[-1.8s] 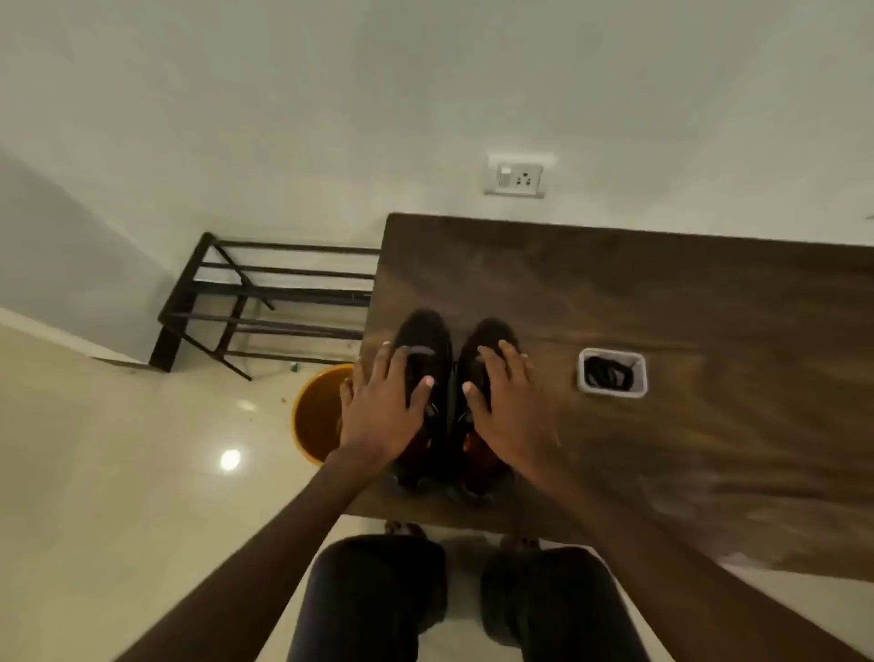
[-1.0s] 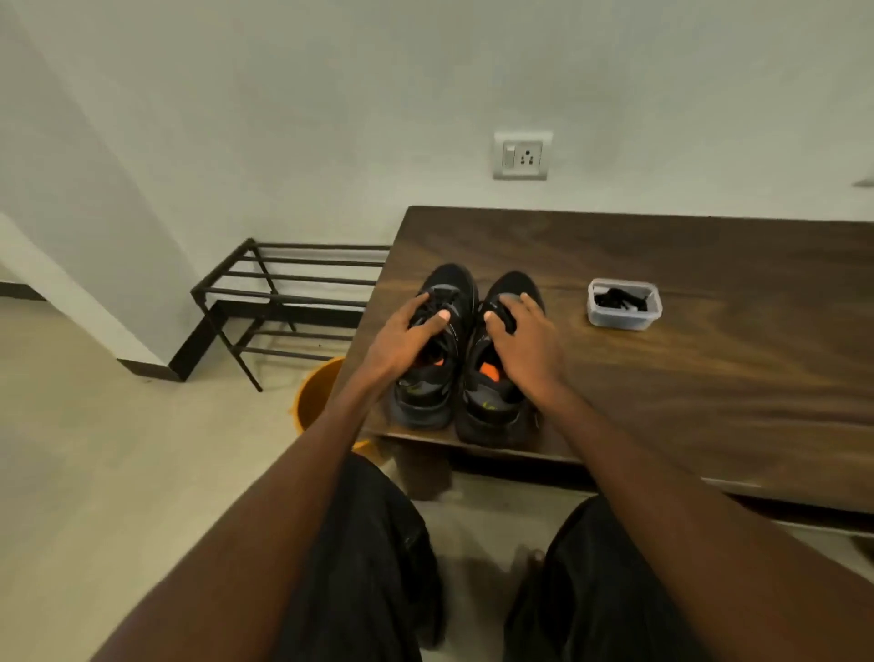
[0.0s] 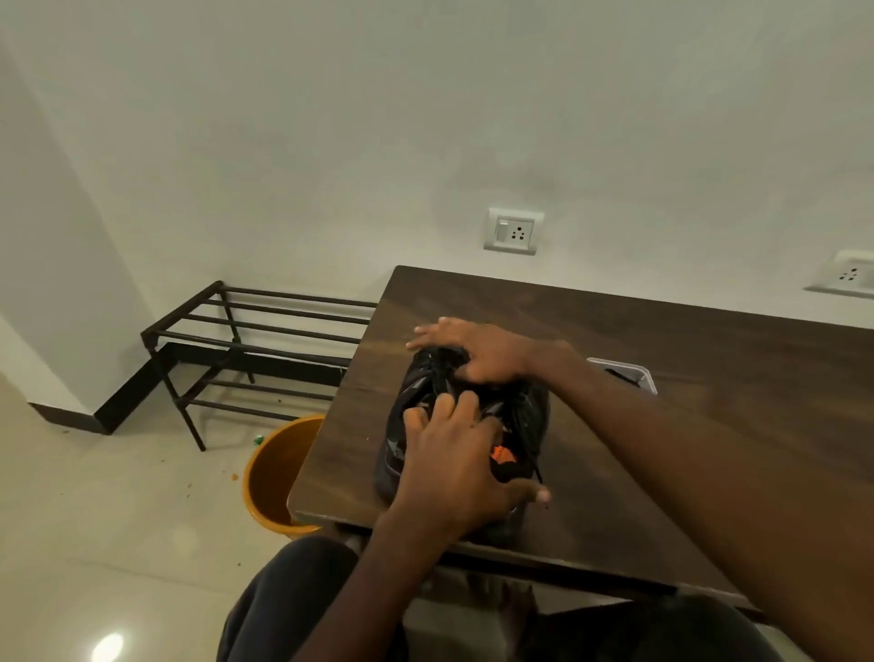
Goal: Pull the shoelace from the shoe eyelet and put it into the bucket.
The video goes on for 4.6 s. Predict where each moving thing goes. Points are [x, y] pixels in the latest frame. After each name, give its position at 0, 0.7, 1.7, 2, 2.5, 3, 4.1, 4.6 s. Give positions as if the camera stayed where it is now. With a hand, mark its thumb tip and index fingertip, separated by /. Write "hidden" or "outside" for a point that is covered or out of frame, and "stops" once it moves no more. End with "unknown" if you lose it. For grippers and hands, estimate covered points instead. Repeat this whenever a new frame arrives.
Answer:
black sneaker with orange tongue tab: [408, 423] [495, 391] [507, 400] [507, 400] [507, 400] [510, 405] [527, 415] [530, 427]
black sneaker with orange tongue tab: [512, 437] [434, 427] [443, 401] stops
black shoelace: [437, 378] [437, 378] [513, 367] [513, 355] [516, 369] [518, 375] [523, 376] [522, 387]
left hand: [547, 479]/[498, 438] [406, 360]/[417, 322] [495, 345]/[499, 342] [471, 321]/[473, 326] [424, 311]/[422, 307] [509, 357]/[512, 340] [512, 349]/[515, 352] [506, 358]/[513, 359]
right hand: [462, 376]/[411, 349] [476, 379]/[501, 364] [544, 369]/[540, 365] [574, 350]/[572, 348] [623, 350]/[618, 353] [497, 393]/[517, 345] [508, 398]/[520, 352] [531, 363]/[529, 359]

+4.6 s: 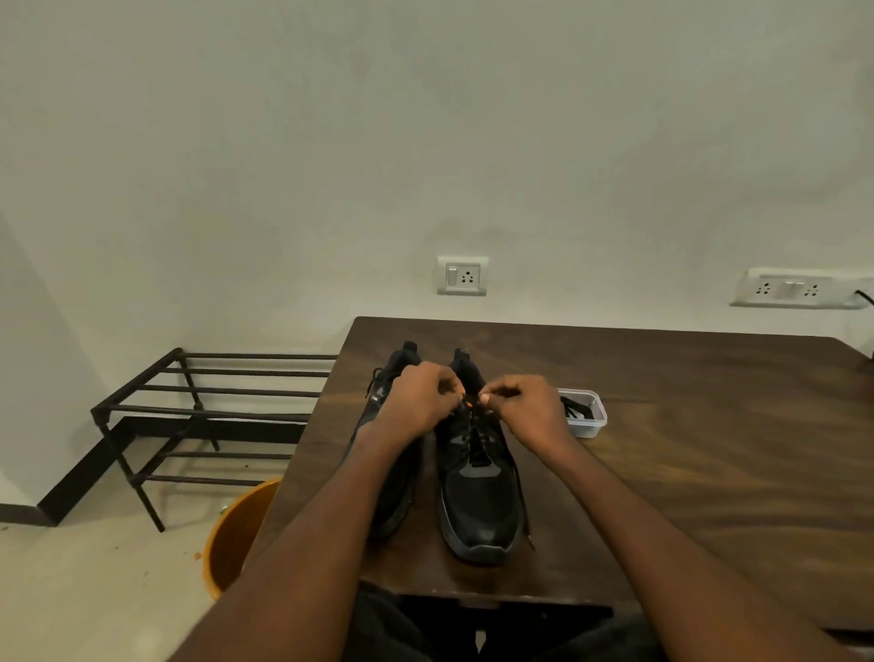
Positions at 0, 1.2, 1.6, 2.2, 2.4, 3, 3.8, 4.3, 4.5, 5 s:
black shoelace: [472, 423] [463, 421] [453, 405] [461, 427] [477, 413] [473, 430] [474, 420] stops
left hand: [457, 397]/[463, 396] [453, 359]/[461, 362] [422, 323]/[413, 303] [423, 383]/[420, 362] [456, 388]/[464, 378] [477, 402]/[477, 405] [458, 384]/[466, 390] [459, 365]/[465, 368] [458, 389]/[467, 391] [468, 398]/[472, 394]
right hand: [481, 398]/[479, 395] [481, 395]/[478, 395] [475, 393]/[474, 374] [470, 415]/[484, 384] [502, 392]/[506, 393] [495, 431]/[502, 391] [475, 457]/[481, 389] [469, 449]/[480, 386] stops

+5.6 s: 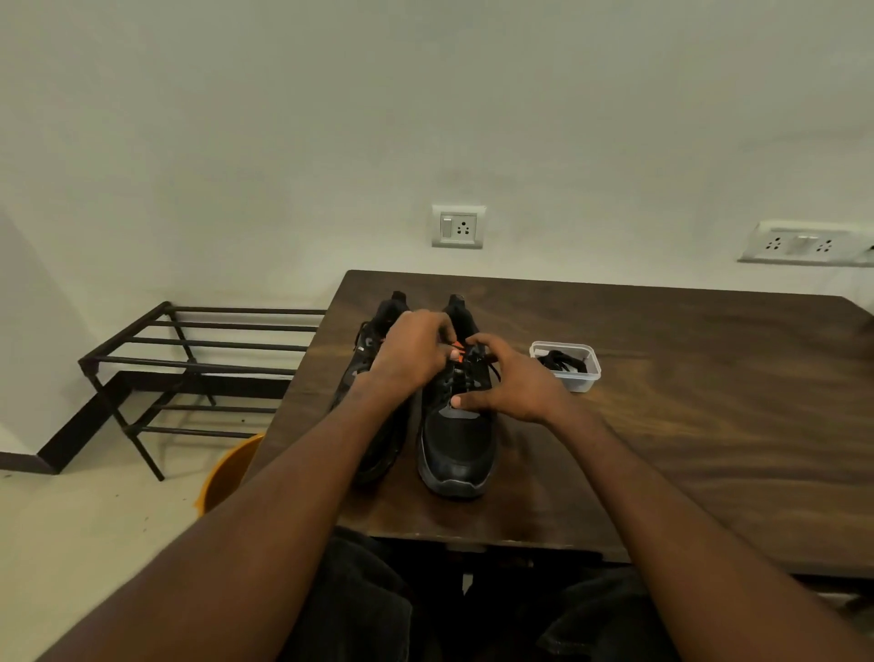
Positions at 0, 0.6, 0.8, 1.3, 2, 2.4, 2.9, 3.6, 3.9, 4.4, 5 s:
black shoelace: [460, 373] [450, 359] [436, 358] [450, 377] [458, 378] [474, 364] [487, 356] [470, 374] [480, 371] [504, 394] [465, 383]
left hand: [451, 346]/[454, 342] [420, 298]/[429, 304] [387, 274]/[401, 286] [443, 338]/[452, 323] [446, 376]/[454, 336] [448, 374]/[449, 335] [452, 377]/[447, 340] [453, 377]/[456, 337] [455, 379]/[460, 340] [465, 367]/[469, 349] [465, 354]/[463, 357]
right hand: [454, 398]/[471, 335] [454, 401]/[472, 335] [456, 399]/[472, 335] [461, 365]/[451, 351] [464, 350]/[457, 342] [502, 326]/[501, 310] [529, 307]/[518, 321] [472, 353]/[472, 327] [483, 349]/[482, 346] [524, 344]/[518, 352] [455, 422]/[469, 337]

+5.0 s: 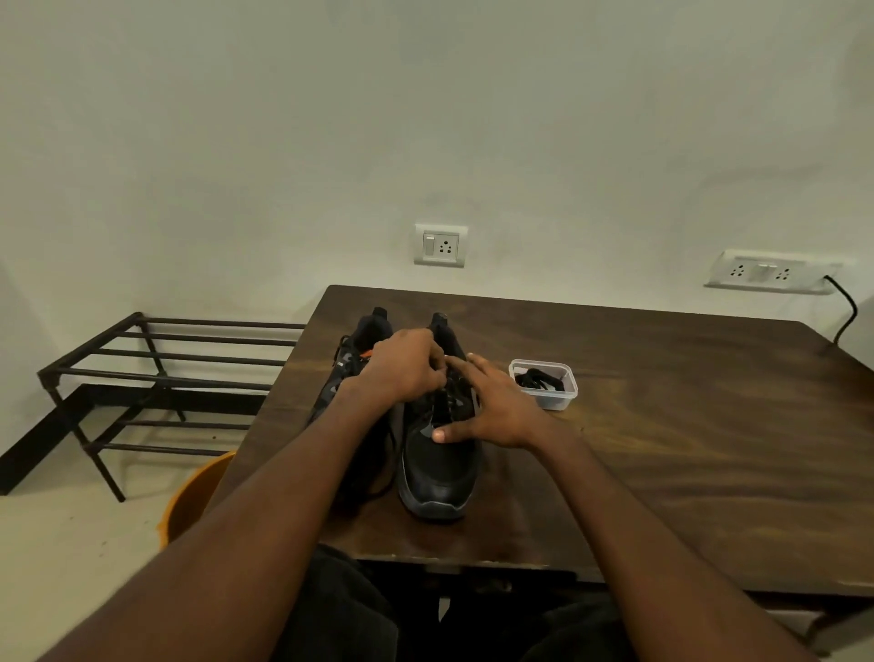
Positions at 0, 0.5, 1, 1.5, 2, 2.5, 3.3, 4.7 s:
black shoelace: [444, 400] [442, 394] [442, 399] [442, 394] [441, 388] [441, 384] [419, 391] [453, 389]
left hand: [445, 371]/[443, 374] [431, 370]/[428, 376] [434, 368]/[447, 371] [441, 363]/[443, 358] [429, 324]/[434, 329] [398, 312]/[407, 314] [418, 348]/[404, 362] [435, 405]/[434, 357]
right hand: [433, 439]/[449, 354] [436, 440]/[453, 357] [438, 443]/[452, 364] [436, 439]/[452, 361] [437, 440]/[454, 361] [441, 437]/[458, 363] [435, 402]/[445, 357] [474, 369]/[467, 359]

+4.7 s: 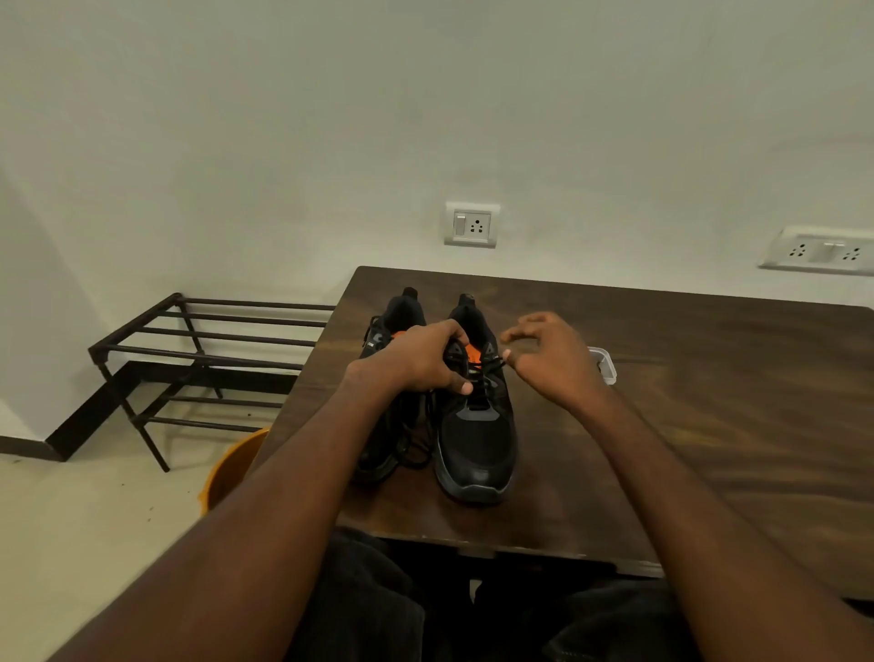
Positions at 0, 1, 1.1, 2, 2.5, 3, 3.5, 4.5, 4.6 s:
black shoelace: [486, 371] [477, 373] [478, 374] [500, 370] [490, 378] [520, 368] [491, 381] [492, 382] [485, 384]
left hand: [468, 387]/[466, 339] [475, 388]/[467, 339] [475, 387]/[466, 338] [475, 390]/[467, 340] [474, 387]/[466, 338] [475, 386]/[468, 338] [475, 386]/[470, 338] [483, 370]/[478, 371] [481, 370]/[478, 373]
right hand: [509, 352]/[501, 341] [476, 367]/[468, 352] [479, 366]/[473, 360] [517, 353]/[514, 362] [487, 365]/[491, 369] [545, 328]/[540, 326] [486, 374]/[493, 376] [478, 407]/[493, 327] [468, 427]/[478, 341]

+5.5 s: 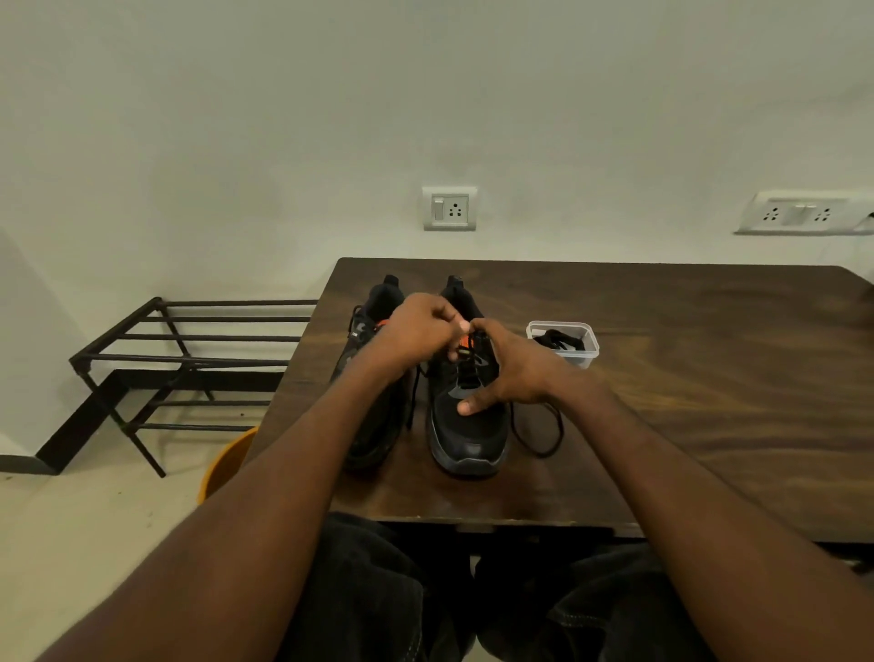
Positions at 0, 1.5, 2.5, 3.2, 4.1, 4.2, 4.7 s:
black shoelace: [470, 359] [469, 362] [423, 359] [465, 358] [494, 348] [491, 349] [499, 340]
left hand: [468, 328]/[463, 333] [458, 336]/[462, 341] [423, 311]/[418, 326] [467, 395]/[466, 331] [465, 389]/[461, 325] stops
right hand: [462, 411]/[471, 322] [462, 408]/[472, 324] [465, 406]/[472, 328] [472, 345]/[472, 350] [533, 327]/[535, 324] [504, 322]/[502, 308] [536, 311]/[537, 300]

